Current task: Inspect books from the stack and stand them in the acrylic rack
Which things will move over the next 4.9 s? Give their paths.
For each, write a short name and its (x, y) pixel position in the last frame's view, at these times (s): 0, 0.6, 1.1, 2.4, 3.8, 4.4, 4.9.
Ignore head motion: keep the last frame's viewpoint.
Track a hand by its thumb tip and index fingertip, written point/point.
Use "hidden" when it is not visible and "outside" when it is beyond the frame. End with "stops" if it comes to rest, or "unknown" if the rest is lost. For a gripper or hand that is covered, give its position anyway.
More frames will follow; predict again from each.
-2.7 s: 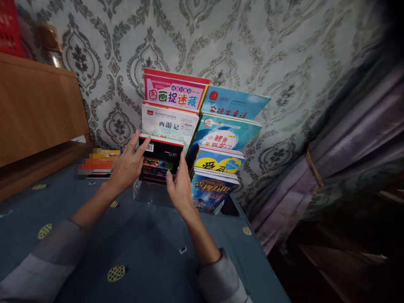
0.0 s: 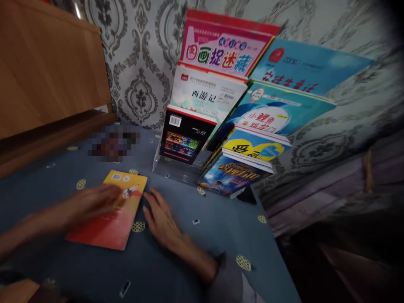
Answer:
orange and yellow illustrated book: (112, 208) (143, 227) (165, 227) (163, 231) (160, 233) (161, 234) (158, 249)
left hand: (110, 208)/(120, 196) (141, 207)/(145, 187) (161, 212)/(163, 193) (177, 212)/(179, 199) (179, 244)/(189, 222) (165, 276)/(194, 265) unknown
right hand: (144, 209)/(141, 194) (164, 219)/(164, 201) (179, 219)/(180, 201) (185, 215)/(182, 199) (187, 213)/(182, 198) (188, 216)/(182, 201) (185, 241)/(181, 219)

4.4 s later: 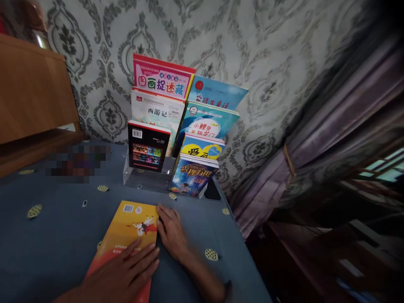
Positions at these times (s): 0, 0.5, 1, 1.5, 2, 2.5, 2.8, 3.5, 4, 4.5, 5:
orange and yellow illustrated book: (129, 242) (126, 256) (120, 276) (131, 248) (132, 245) (132, 245) (130, 247) (132, 249) (132, 248) (129, 255) (131, 254)
right hand: (159, 221)/(153, 208) (156, 246)/(151, 225) (154, 264)/(151, 236) (155, 229)/(152, 217) (140, 229)/(148, 209) (143, 234)/(153, 211) (137, 266)/(147, 227) outside/(141, 257) outside/(167, 245) outside/(149, 251) outside/(142, 256)

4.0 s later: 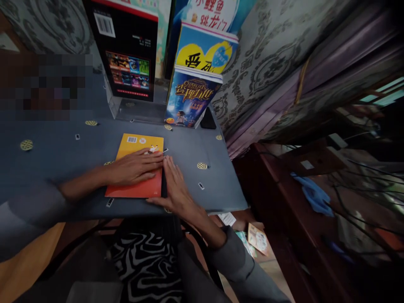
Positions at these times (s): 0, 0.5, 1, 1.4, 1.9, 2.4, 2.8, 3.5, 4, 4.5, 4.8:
orange and yellow illustrated book: (137, 164) (135, 169) (137, 168) (137, 188) (136, 170) (154, 156) (156, 159) (154, 160) (146, 153) (148, 148) (149, 147)
left hand: (156, 175)/(167, 164) (141, 208)/(162, 202) (120, 204)/(124, 175) (113, 220)/(124, 200) (108, 170)/(123, 150) (146, 130)/(144, 134) (145, 140)/(143, 135) (151, 140)/(156, 132) (177, 156)/(173, 146) (176, 158)/(174, 149) (175, 157)/(175, 151)
right hand: (144, 202)/(167, 158) (147, 205)/(152, 164) (144, 205)/(147, 169) (156, 216)/(147, 194) (166, 172)/(160, 158) (171, 148)/(175, 159) (177, 153)/(176, 148) (171, 140)/(168, 135) (181, 144)/(174, 143) (183, 143)/(175, 143) (184, 141)/(178, 142)

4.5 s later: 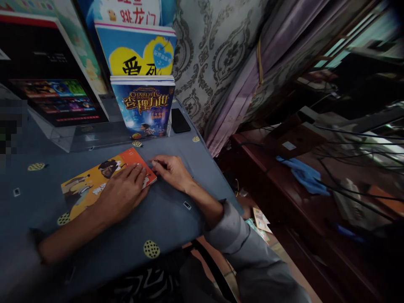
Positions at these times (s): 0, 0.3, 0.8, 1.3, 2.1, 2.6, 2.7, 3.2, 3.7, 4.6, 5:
orange and yellow illustrated book: (109, 183) (109, 183) (109, 183) (108, 188) (109, 181) (109, 181) (109, 181) (108, 182) (111, 183) (118, 186) (119, 188)
left hand: (148, 184)/(146, 172) (146, 183)/(147, 174) (146, 181)/(146, 174) (130, 188)/(133, 173) (124, 215)/(130, 189) (121, 215)/(133, 195) (121, 213)/(133, 196) (123, 215)/(133, 195) (113, 188)/(113, 168) (109, 171)/(110, 157) (111, 174)/(110, 158)
right hand: (152, 163)/(144, 165) (152, 161)/(145, 164) (154, 154)/(149, 159) (147, 170)/(151, 182) (138, 166)/(128, 156) (129, 181)/(125, 161) (128, 186)/(125, 162) (128, 215)/(124, 168) (126, 219)/(126, 178) (114, 165)/(120, 149) (115, 169)/(125, 150)

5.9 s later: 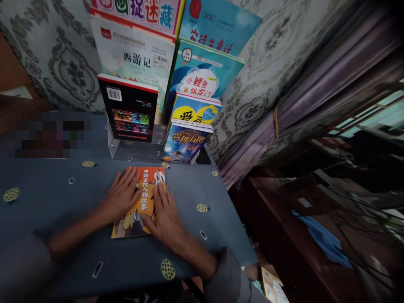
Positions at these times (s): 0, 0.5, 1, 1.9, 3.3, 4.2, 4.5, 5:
orange and yellow illustrated book: (141, 199) (140, 199) (139, 201) (141, 200) (141, 205) (140, 210) (133, 198) (124, 119)
left hand: (141, 188)/(140, 172) (142, 210)/(151, 193) (160, 185)/(166, 172) (144, 197)/(149, 182) (134, 176)/(134, 174) (123, 223)/(124, 188) unknown
right hand: (140, 216)/(152, 189) (136, 223)/(154, 187) (135, 224)/(157, 183) (144, 196)/(144, 180) (144, 212)/(154, 184) (147, 220)/(152, 184) (153, 211)/(155, 183) (150, 132)/(154, 106)

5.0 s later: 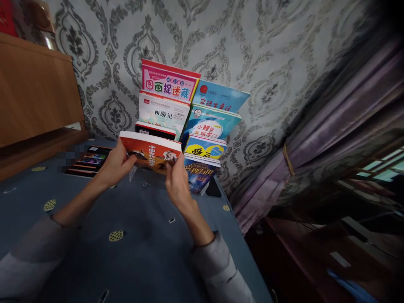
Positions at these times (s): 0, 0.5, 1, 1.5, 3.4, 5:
orange and yellow illustrated book: (151, 153) (151, 158) (151, 164) (152, 162) (148, 167) (148, 167)
black book with orange trim: (86, 161) (86, 161) (86, 161) (86, 161) (111, 239) (124, 247)
left hand: (134, 155)/(133, 147) (136, 158)/(136, 150) (137, 154)/(135, 146) (136, 154)/(136, 154) (131, 298)/outside (130, 232)/(131, 225)
right hand: (168, 164)/(173, 145) (164, 165)/(168, 151) (166, 169)/(168, 155) (165, 169)/(168, 155) (147, 213)/(146, 196) (199, 202)/(198, 202)

